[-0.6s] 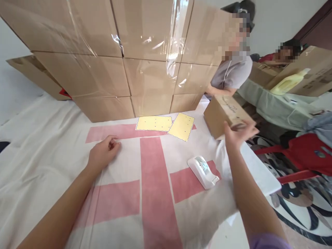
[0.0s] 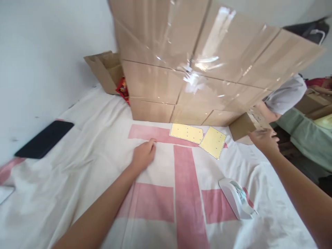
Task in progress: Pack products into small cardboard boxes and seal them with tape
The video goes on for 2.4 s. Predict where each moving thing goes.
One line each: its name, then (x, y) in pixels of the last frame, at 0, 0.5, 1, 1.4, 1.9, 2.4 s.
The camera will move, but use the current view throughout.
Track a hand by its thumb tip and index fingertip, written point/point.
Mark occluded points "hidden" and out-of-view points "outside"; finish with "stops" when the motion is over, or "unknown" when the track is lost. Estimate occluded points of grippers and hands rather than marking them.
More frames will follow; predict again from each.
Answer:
small brown cardboard box: (106, 71) (106, 71) (105, 67) (112, 71) (108, 70) (89, 70)
red snack packet: (123, 89) (123, 89) (123, 87) (124, 88) (121, 89) (105, 92)
left hand: (154, 145)/(157, 143) (118, 124)/(119, 118) (119, 86)/(94, 77) (120, 91)/(100, 78) (119, 83)/(96, 74) (102, 96)/(64, 79)
right hand: (244, 136)/(264, 131) (119, 117)/(122, 102) (120, 101)/(132, 91) (121, 100)/(130, 90) (119, 100)/(125, 89) (101, 106)/(104, 87)

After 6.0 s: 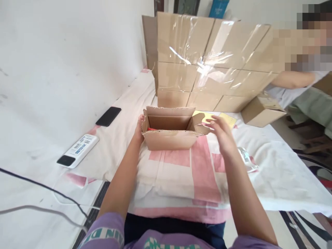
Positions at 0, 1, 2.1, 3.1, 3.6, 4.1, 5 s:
small brown cardboard box: (170, 131) (188, 155) (192, 157) (190, 160) stops
strip of clear tape: hidden hidden hidden hidden (255, 176) (267, 189) (210, 165)
left hand: (143, 114)/(150, 118) (165, 130)/(165, 120) (183, 154)/(184, 150) (245, 175)/(240, 148) (244, 175)/(240, 149) (254, 180)/(251, 158) (191, 167)/(190, 165)
right hand: (211, 120)/(209, 113) (219, 153)/(215, 139) (250, 174)/(243, 163) (251, 159)/(256, 162) (254, 178)/(260, 182) (276, 195)/(270, 197) (240, 177)/(235, 178)

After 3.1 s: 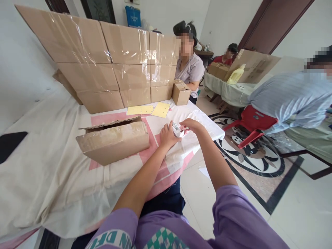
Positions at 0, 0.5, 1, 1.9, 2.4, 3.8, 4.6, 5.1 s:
small brown cardboard box: (115, 140) (115, 140) (115, 140) (115, 140) (114, 140) (119, 138) (118, 139) (193, 97)
strip of clear tape: hidden (184, 136) (185, 138) (125, 136) (115, 131) (120, 129) (118, 129) (204, 91)
left hand: (180, 139)/(172, 121) (180, 139)/(172, 122) (181, 138)/(176, 124) (77, 137)/(85, 139) (93, 137)/(99, 138) (99, 134)/(97, 124) (98, 129)/(101, 129) (111, 111)/(114, 116)
right hand: (178, 126)/(181, 126) (184, 138)/(187, 138) (187, 139)/(189, 143) (159, 137)/(161, 141) (135, 128)/(130, 120) (135, 129)/(141, 115) (137, 140)/(139, 116) (196, 114)/(213, 104)

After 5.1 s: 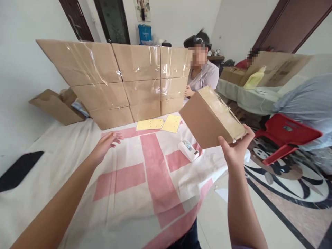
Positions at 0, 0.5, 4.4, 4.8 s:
small brown cardboard box: (212, 119) hidden (192, 107) (192, 107)
small brown cardboard box: (56, 107) (56, 107) (136, 145) (140, 139)
left hand: (118, 134)/(122, 136) (125, 141)/(126, 145) (117, 138)/(119, 134) (123, 140)/(125, 137)

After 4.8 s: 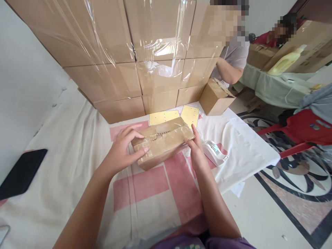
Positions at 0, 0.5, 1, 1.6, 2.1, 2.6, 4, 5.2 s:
small brown cardboard box: (162, 142) (158, 142) (165, 147) (158, 148) stops
strip of clear tape: hidden hidden hidden hidden (223, 153) (228, 156) (227, 158) (226, 158)
left hand: (145, 146)/(145, 140) (156, 153)/(151, 151) (164, 163)/(176, 148) (216, 162)/(217, 145) (215, 165)/(217, 146) (213, 163)/(216, 145) (213, 163)/(219, 149) (234, 163)/(233, 157)
right hand: (185, 138)/(191, 124) (181, 133)/(182, 124) (195, 139)/(191, 132) (223, 149)/(223, 156) (221, 151)/(227, 158) (230, 156)/(235, 162) (228, 161)/(234, 172) (227, 168)/(225, 168)

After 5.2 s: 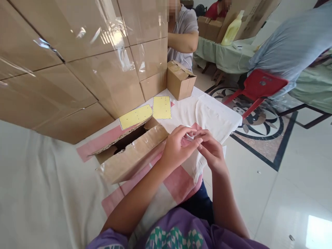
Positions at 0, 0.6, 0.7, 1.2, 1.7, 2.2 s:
small brown cardboard box: (132, 151) (135, 150) (135, 150) (136, 147) (136, 145) (138, 146)
strip of clear tape: (195, 137) (131, 133) (133, 134) (141, 135) (144, 134) (146, 134)
left hand: (201, 139)/(199, 134) (117, 137)/(120, 136) (117, 139)/(119, 139) (133, 139)/(137, 144) (135, 134)/(140, 136) (141, 141)/(142, 136)
right hand: (198, 145)/(196, 145) (142, 129)/(140, 131) (145, 128)/(144, 131) (149, 129)/(144, 117) (150, 130)/(145, 117) unknown

